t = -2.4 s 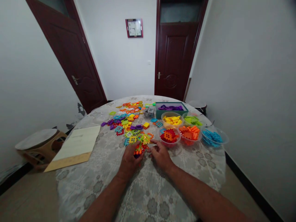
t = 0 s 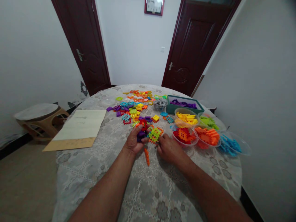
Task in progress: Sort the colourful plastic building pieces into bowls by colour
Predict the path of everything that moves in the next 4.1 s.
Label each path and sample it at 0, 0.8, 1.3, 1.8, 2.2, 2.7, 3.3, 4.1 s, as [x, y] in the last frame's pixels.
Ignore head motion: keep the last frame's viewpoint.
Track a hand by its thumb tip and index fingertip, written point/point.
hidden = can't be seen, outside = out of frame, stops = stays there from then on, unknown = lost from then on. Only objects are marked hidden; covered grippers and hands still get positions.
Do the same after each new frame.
purple lattice pieces: [142, 136] [141, 136] [141, 136] [141, 136] [143, 139] [149, 145] [145, 140] [147, 143]
red square piece: [143, 125] [143, 124] [144, 126] [145, 125] [149, 128] [158, 136] [183, 124] [179, 134]
left hand: [143, 125]/[144, 125] [141, 124]/[142, 125] [142, 125]/[143, 125] [143, 126]/[144, 125] [146, 127]/[149, 126] [153, 133]/[157, 134] [148, 127]/[152, 129] [151, 133]/[156, 129]
right hand: [160, 146]/[159, 143] [166, 103]/[165, 103] [162, 98]/[163, 99] [162, 97]/[164, 96] [155, 120]/[150, 116] [162, 135]/[161, 132] [187, 123]/[187, 120] [182, 129]/[177, 124]

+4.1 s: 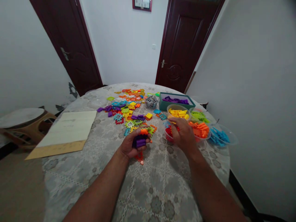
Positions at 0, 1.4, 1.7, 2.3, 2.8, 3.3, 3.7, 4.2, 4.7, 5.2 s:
orange block: [144, 132] [141, 129] [143, 127] [144, 129] [152, 130] [193, 124] hidden hidden hidden hidden
right hand: [172, 125]/[167, 121] [204, 111]/[204, 110] [211, 112]/[210, 111] [177, 127]/[173, 123] [158, 131]/[155, 127] [199, 122]/[196, 119] [193, 133]/[188, 130] [198, 127]/[195, 125] [198, 129]/[194, 127] [182, 127]/[177, 126]

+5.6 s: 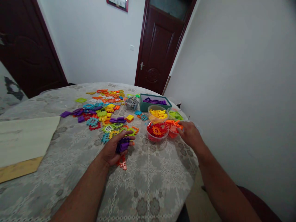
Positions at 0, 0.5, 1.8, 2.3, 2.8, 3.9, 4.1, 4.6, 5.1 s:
purple lattice pieces: [122, 145] [122, 145] [122, 146] [125, 145] [125, 146] [125, 147] [125, 147] [129, 149] [137, 138]
purple block: [124, 147] [124, 147] [124, 148] [127, 147] [127, 148] [127, 149] [128, 148] [129, 149] [130, 150]
left hand: [127, 133]/[132, 132] [127, 133]/[132, 132] [125, 130]/[132, 132] [127, 131]/[134, 133] [128, 132]/[134, 134] [127, 131]/[135, 134] [126, 130]/[136, 134] [131, 133]/[139, 136] [131, 135]/[137, 138]
right hand: [178, 128]/[177, 124] [178, 126]/[176, 124] [148, 135]/[140, 133] [171, 123]/[169, 119] [176, 126]/[173, 124] [165, 128]/[160, 126] [153, 138]/[146, 134] [132, 153]/[127, 142] [139, 142]/[137, 135]

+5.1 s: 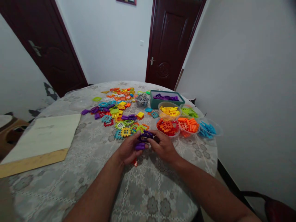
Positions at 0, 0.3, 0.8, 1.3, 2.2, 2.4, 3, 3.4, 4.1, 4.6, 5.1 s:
purple lattice pieces: [146, 136] [148, 134] [151, 133] [143, 139] [162, 93] [156, 96] [156, 96] hidden hidden hidden hidden
purple block: [140, 147] [138, 147] [137, 144] [139, 148] [137, 140] [137, 135] [135, 130] [138, 128] hidden hidden hidden
left hand: [141, 132]/[147, 136] [140, 132]/[145, 135] [137, 130]/[143, 133] [142, 131]/[146, 136] [139, 140]/[140, 129] [140, 140]/[138, 126] [137, 132]/[135, 126] [138, 132]/[135, 124] [122, 127]/[122, 125] [132, 147]/[132, 127] [134, 158]/[126, 134]
right hand: [149, 140]/[147, 133] [153, 136]/[150, 131] [157, 134]/[155, 132] [148, 140]/[147, 139] [161, 92]/[164, 93] [159, 100]/[161, 99] [164, 94]/[161, 93] [142, 123]/[140, 122] [161, 103]/[159, 98] [141, 135]/[140, 124] [138, 136]/[136, 130]

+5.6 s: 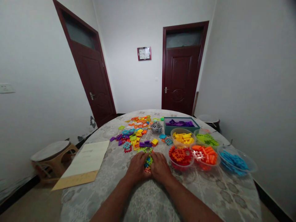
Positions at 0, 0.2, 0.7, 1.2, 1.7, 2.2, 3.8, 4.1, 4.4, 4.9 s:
lime green square piece: hidden hidden hidden hidden hidden [149, 151] [151, 151] [154, 153] [154, 154] [171, 143]
left hand: [150, 173]/[150, 155] [149, 170]/[151, 156] [150, 171]/[150, 156] [150, 167]/[148, 153] [150, 160]/[145, 150] [146, 155]/[146, 150] [148, 155]/[145, 152] stops
right hand: [154, 164]/[151, 155] [154, 165]/[149, 157] [156, 162]/[152, 157] [158, 160]/[154, 156] [157, 156]/[153, 153] [154, 155]/[153, 149] [154, 156]/[153, 149] unknown

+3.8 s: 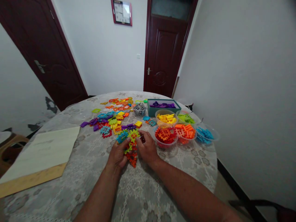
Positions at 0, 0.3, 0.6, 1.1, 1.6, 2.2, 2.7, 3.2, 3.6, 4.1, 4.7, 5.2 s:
lime green square piece: [134, 135] [138, 136] [137, 137] [157, 124] [187, 119] hidden hidden hidden hidden hidden hidden hidden
lime green lattice piece: hidden hidden hidden hidden hidden hidden [147, 129] [184, 115] [184, 116] [184, 118] [184, 118] hidden
blue square piece: [123, 137] [123, 137] [121, 137] [122, 137] [125, 137] [131, 140] [130, 139] [131, 139] [131, 140] stops
left hand: [132, 139]/[128, 136] [131, 139]/[128, 137] [129, 138]/[127, 138] [130, 138]/[126, 138] [133, 139]/[129, 138] [137, 143]/[137, 138] [137, 141]/[136, 140] [137, 140]/[136, 139] [137, 142]/[137, 138] stops

